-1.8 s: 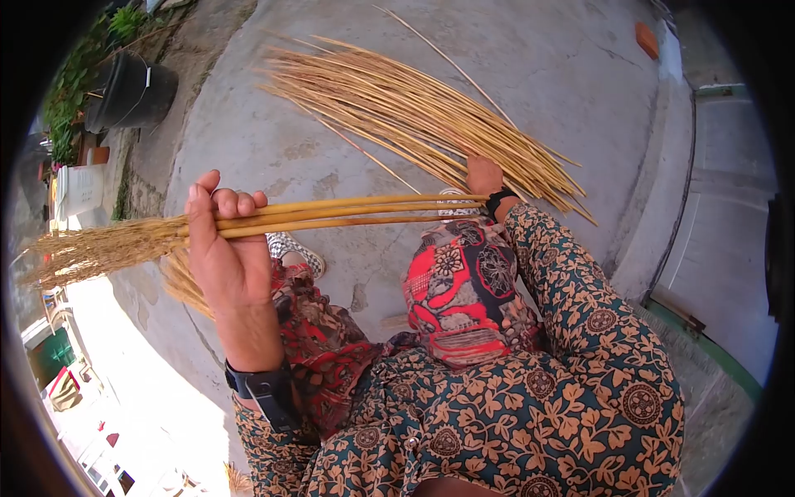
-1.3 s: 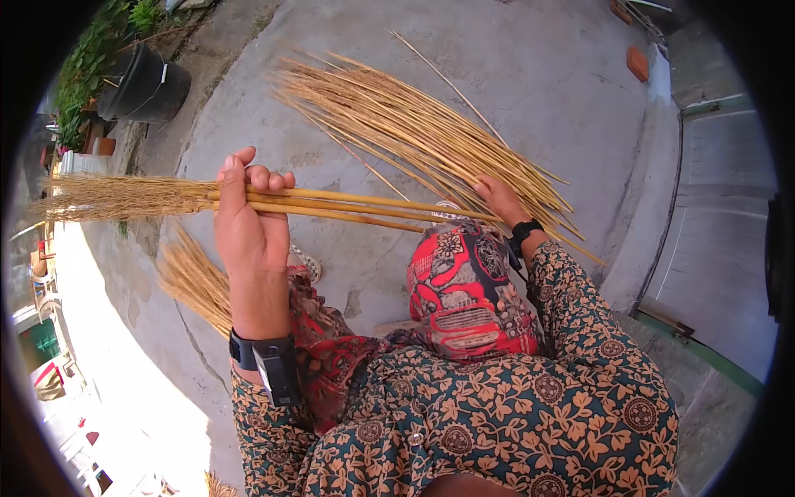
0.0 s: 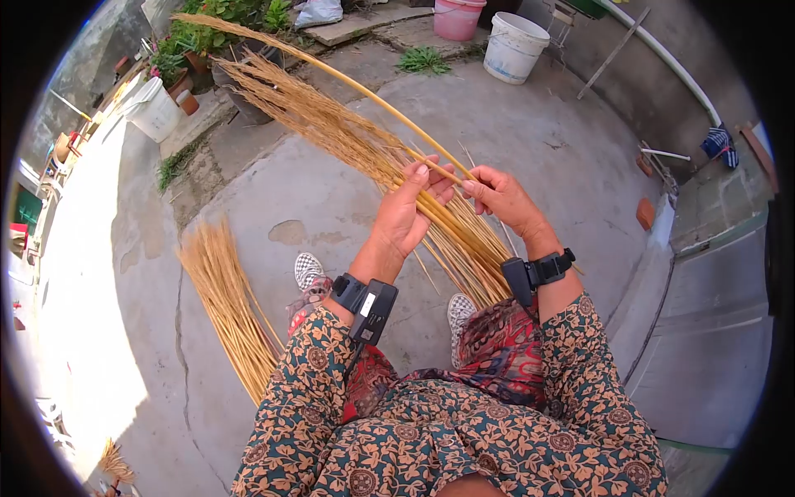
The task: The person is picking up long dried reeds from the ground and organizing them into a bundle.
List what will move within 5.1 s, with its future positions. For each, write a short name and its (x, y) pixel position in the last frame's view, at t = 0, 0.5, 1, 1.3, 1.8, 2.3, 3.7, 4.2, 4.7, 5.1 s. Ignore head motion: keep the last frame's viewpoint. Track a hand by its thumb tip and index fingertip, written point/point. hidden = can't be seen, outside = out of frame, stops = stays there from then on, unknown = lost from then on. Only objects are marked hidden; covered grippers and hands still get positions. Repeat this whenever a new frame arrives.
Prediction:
bundle of dried reeds: (391, 168) (393, 176) (385, 184) (370, 187) (362, 186) (366, 182) (359, 186) (352, 187) (363, 184) (362, 180)
long dried reed: (383, 104) (384, 111) (386, 110) (398, 120) (392, 152) (396, 178) hidden hidden hidden hidden
left hand: (421, 166)/(432, 158) (426, 168)/(439, 159) (393, 167)/(410, 166) (370, 166)/(385, 163) (356, 159)/(370, 151) (347, 156)/(358, 158) (325, 155)/(331, 169) (325, 151)/(332, 157) (344, 154)/(345, 161) (371, 154)/(374, 165)
right hand: (464, 182)/(461, 185) (467, 194)/(466, 201) (489, 193)/(485, 194) (513, 204)/(509, 202) (519, 224)/(514, 222) (511, 232)/(507, 228) (469, 220)/(477, 211) (460, 245)/(468, 236) (467, 229)/(479, 221) (451, 219)/(467, 213)

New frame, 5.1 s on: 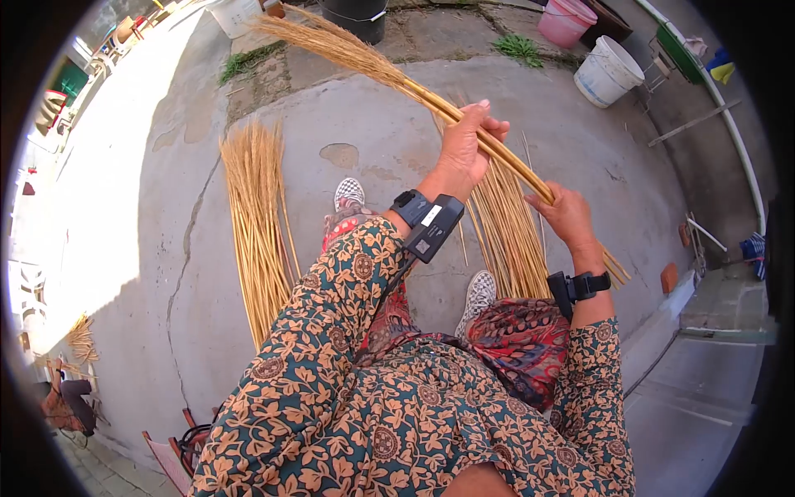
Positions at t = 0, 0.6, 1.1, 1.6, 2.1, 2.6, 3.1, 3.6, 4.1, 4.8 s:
bundle of dried reeds: (460, 122) (406, 85) (323, 96) (152, 222) (264, 302) (267, 285) (288, 277) hidden hidden hidden
left hand: (483, 100)/(481, 112) (418, 63)/(435, 75) (319, 67)/(343, 70) (118, 141)/(127, 145) (266, 276)/(268, 287) (273, 266)/(274, 279) (304, 276)/(296, 275) (432, 110)/(435, 106) (501, 187)/(494, 181) (523, 241)/(524, 226)
right hand: (529, 196)/(543, 197) (570, 172)/(585, 149) (536, 199)/(537, 194) (529, 206)/(528, 199) (523, 218)/(523, 210) (524, 225)/(523, 215) (526, 223)/(525, 214) (540, 215)/(540, 205) (628, 213)/(615, 202) (537, 283)/(542, 269)

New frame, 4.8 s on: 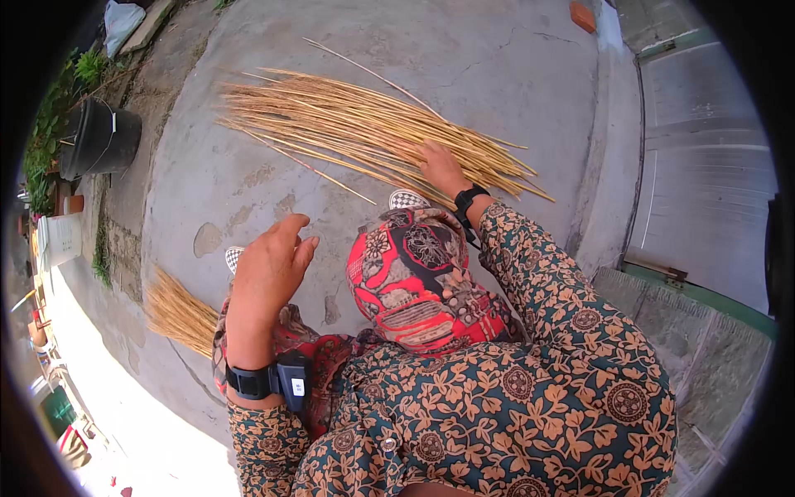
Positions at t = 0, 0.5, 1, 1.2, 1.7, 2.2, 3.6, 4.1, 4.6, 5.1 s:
left hand: (312, 243)/(302, 223) (321, 263)/(313, 237) (321, 265)/(313, 239) (321, 268)/(312, 242) (323, 274)/(315, 249) (329, 276)/(322, 247) (328, 293)/(321, 260) stops
right hand: (424, 166)/(419, 146) (416, 201)/(403, 183) (414, 194)/(409, 184) (409, 194)/(399, 178) (419, 162)/(412, 145) (409, 201)/(411, 176) (408, 179)/(409, 168) (435, 158)/(431, 155) (419, 164)/(415, 162) (423, 165)/(418, 155)

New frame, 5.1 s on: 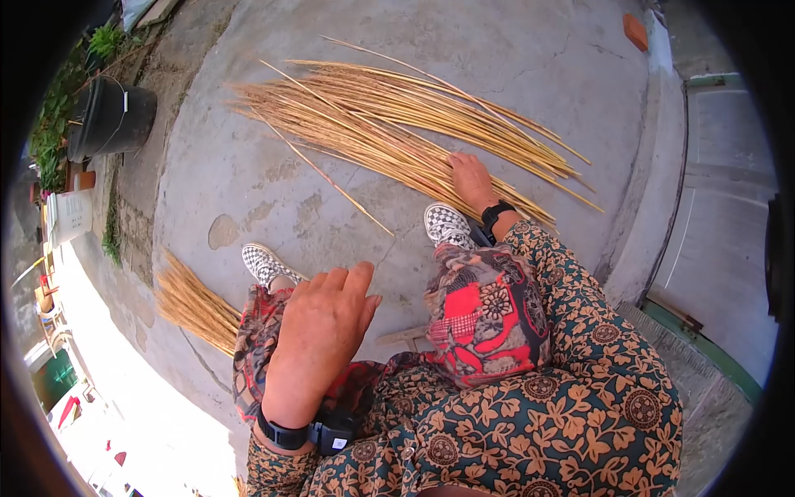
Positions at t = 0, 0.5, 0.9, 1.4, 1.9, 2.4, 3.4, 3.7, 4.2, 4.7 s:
long dried reed: hidden (432, 125) (430, 123) (318, 180) (279, 174) (285, 201) (258, 208) (248, 218) (243, 236) (234, 267)
long dried reed: hidden hidden hidden hidden hidden (445, 87) (445, 87) (445, 87) (433, 96) (425, 99)
left hand: (372, 304)/(367, 271) (372, 305)/(366, 272) (369, 300)/(364, 271) (360, 255)/(336, 227) (198, 229)/(222, 212) (206, 238)/(230, 225) (179, 254)/(201, 240) (174, 255)/(197, 243) (179, 259)/(201, 251) (190, 267)/(214, 263)
right hand: (456, 167)/(451, 156) (483, 159)/(483, 155) (491, 169)/(496, 167) (472, 213)/(470, 201) (471, 157)/(477, 138) (441, 196)/(446, 174) (494, 124)/(499, 107) (482, 145)/(482, 129) (504, 130)/(502, 125) (507, 145)/(507, 137)

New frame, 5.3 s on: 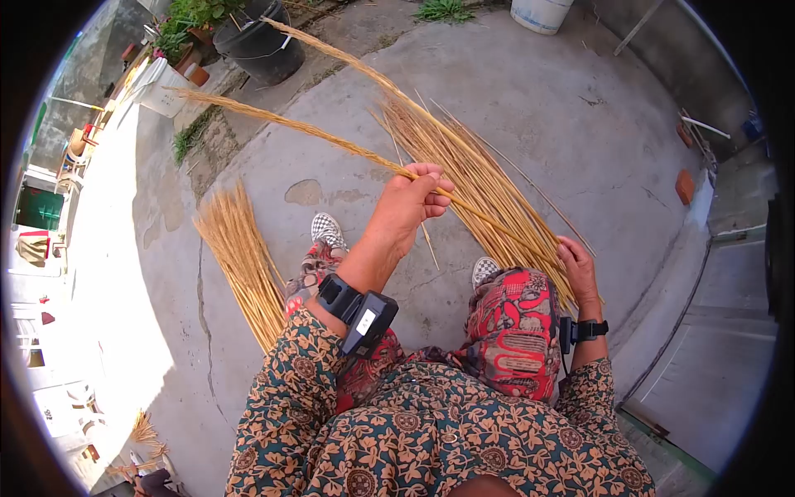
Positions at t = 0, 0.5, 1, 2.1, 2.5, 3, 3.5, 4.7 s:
long dried reed: (397, 169) (418, 157) (427, 185) (455, 215) (459, 214) (460, 207) (447, 196) (461, 194)
long dried reed: (429, 117) (429, 142) (417, 182) (434, 224) (438, 223) (436, 216) (423, 211) (424, 211)
left hand: (435, 173)/(440, 170) (439, 149)/(456, 155) (456, 174)/(460, 198) (494, 206)/(495, 230) (497, 206)/(499, 229) (498, 196)/(495, 221) (480, 183)/(481, 213) (484, 180)/(486, 209)
right hand: (561, 248)/(558, 239) (576, 253)/(573, 243) (559, 253)/(551, 254) (540, 245)/(539, 237) (538, 252)/(540, 233) (529, 258)/(527, 251) (504, 257)/(502, 241) (537, 266)/(540, 251)

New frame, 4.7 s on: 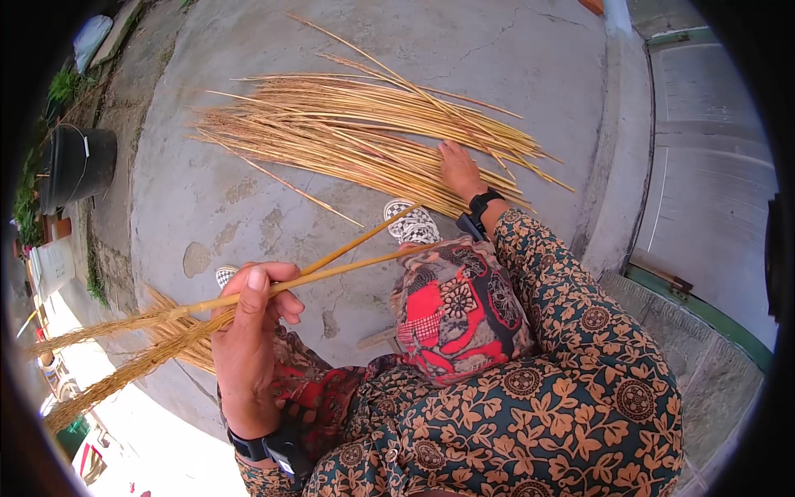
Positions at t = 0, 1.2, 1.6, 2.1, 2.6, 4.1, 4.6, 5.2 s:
long dried reed: (242, 311) (245, 319) (240, 304) (225, 263) (217, 262) (214, 255) (242, 249) (274, 234)
long dried reed: (248, 296) (242, 306) (234, 295) (222, 260) (210, 258) (220, 253) (250, 248) (280, 237)
long dried reed: (416, 144) (432, 159) (447, 159) (439, 134) (237, 176) (261, 222) (288, 223) (316, 214)
left hand: (252, 267)/(289, 270) (260, 284)/(291, 281) (250, 280)/(279, 272) (241, 249)/(265, 238) (235, 252)/(256, 227) (176, 264)/(192, 246) (177, 270)/(192, 253) (175, 264)/(191, 247)
right hand: (445, 162)/(441, 143) (461, 171)/(466, 171) (485, 180)/(494, 190) (508, 176)/(517, 181) (393, 205)/(395, 191) outside outside outside

